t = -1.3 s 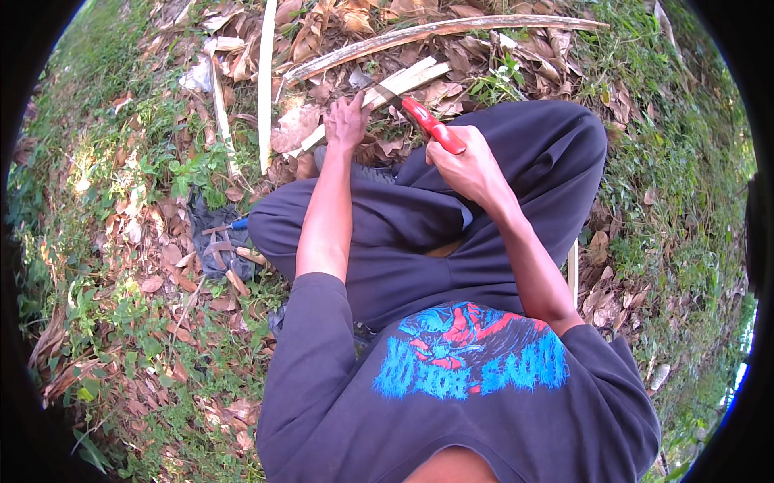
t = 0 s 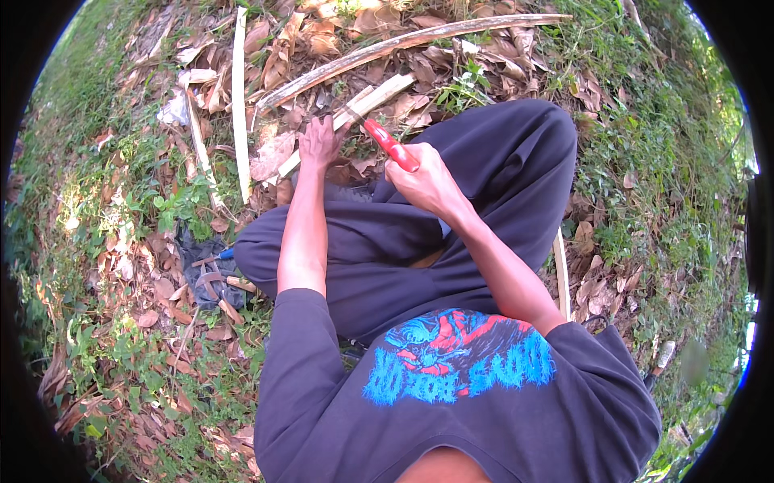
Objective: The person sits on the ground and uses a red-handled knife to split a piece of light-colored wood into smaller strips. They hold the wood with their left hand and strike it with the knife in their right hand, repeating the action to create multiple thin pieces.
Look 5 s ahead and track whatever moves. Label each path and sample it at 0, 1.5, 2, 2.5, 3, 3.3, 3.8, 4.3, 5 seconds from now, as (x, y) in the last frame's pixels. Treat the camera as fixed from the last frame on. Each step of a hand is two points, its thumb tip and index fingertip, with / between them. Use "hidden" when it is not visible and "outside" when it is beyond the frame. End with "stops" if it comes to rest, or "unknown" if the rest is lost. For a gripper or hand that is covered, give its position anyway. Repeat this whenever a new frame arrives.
red-handled hand saw: (379, 134) (371, 126) (376, 134) (377, 136) (373, 131) (372, 132) (374, 147) (378, 122) (372, 117)
left hand: (348, 128)/(328, 126) (328, 121)/(313, 112) (333, 122)/(318, 111) (338, 125)/(318, 112) (349, 124)/(329, 110) (351, 122)/(331, 112) (349, 122)/(331, 114) (345, 122)/(329, 114) (340, 121)/(328, 108)
right hand: (391, 166)/(403, 177) (383, 157)/(391, 163) (388, 167)/(394, 174) (386, 169)/(398, 177) (400, 166)/(404, 174) (396, 170)/(406, 177) (394, 178)/(403, 184) (409, 155)/(411, 165) (399, 149)/(400, 159)

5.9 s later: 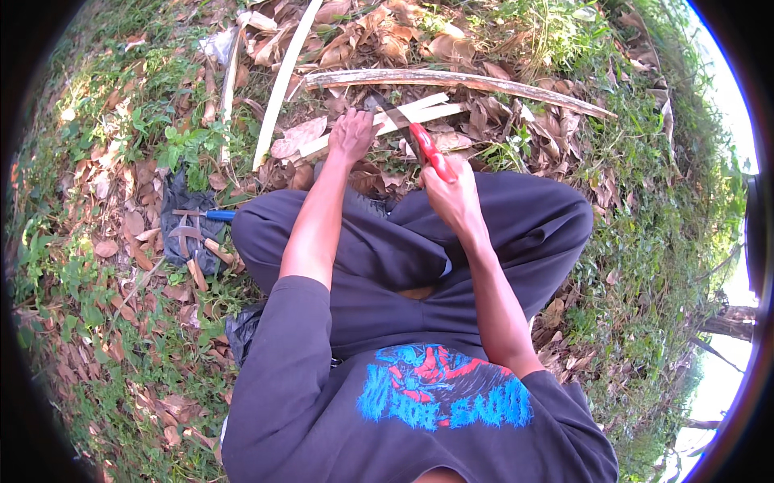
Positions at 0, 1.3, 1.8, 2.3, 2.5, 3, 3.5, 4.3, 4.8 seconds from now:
red-handled hand saw: (417, 134) (417, 159) (417, 153) (413, 135) (417, 160) (414, 140) (412, 165) (416, 153) (413, 148)
right hand: (428, 176)/(433, 187) (428, 198)/(426, 210) (424, 193)/(425, 205) (419, 175)/(425, 188) (424, 199)/(428, 210) (419, 180)/(421, 190) (411, 204)/(412, 211) (424, 192)/(427, 204) (422, 190)/(420, 203)

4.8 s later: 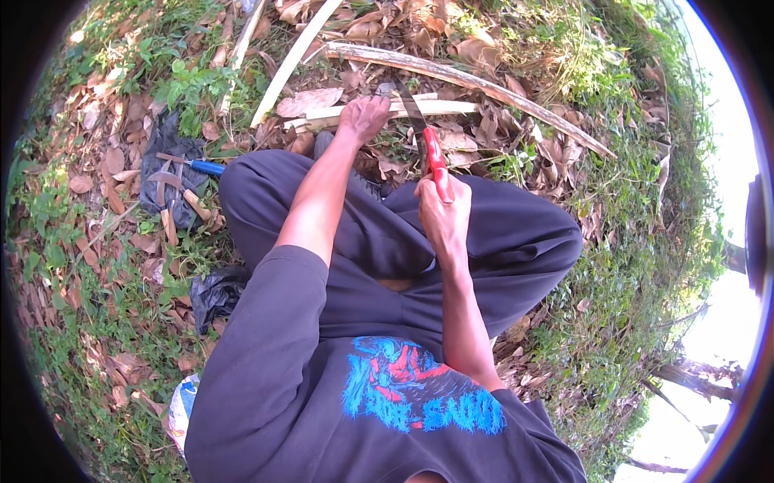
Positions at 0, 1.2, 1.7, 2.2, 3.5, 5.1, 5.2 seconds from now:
red-handled hand saw: (429, 138) (485, 165) (485, 166) (441, 148) (431, 161) (424, 128) (422, 125)
left hand: (395, 114)/(382, 107) (386, 104)/(385, 93) (394, 102)/(394, 96) (388, 96)/(382, 98) (385, 100)/(378, 106) stops
right hand: (428, 182)/(423, 194) (495, 224)/(480, 231) (493, 224)/(479, 231) (441, 205)/(434, 210) (430, 217)/(427, 220) (422, 169)/(424, 182) (419, 173)/(422, 186)

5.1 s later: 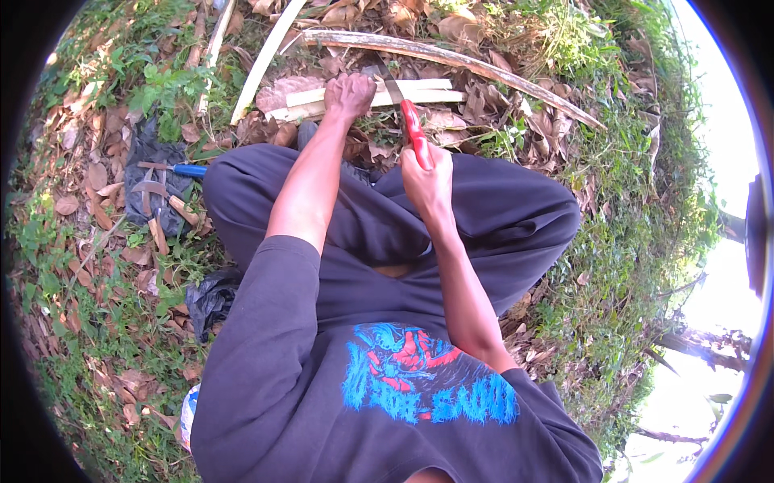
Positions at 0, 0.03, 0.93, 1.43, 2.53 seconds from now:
red-handled hand saw: (408, 112) (405, 109) (408, 111) (401, 144) (403, 155)
right hand: (409, 154)/(413, 168) (407, 159)/(410, 172) (406, 163)/(406, 177) (396, 182)/(399, 197) (403, 193)/(401, 208)

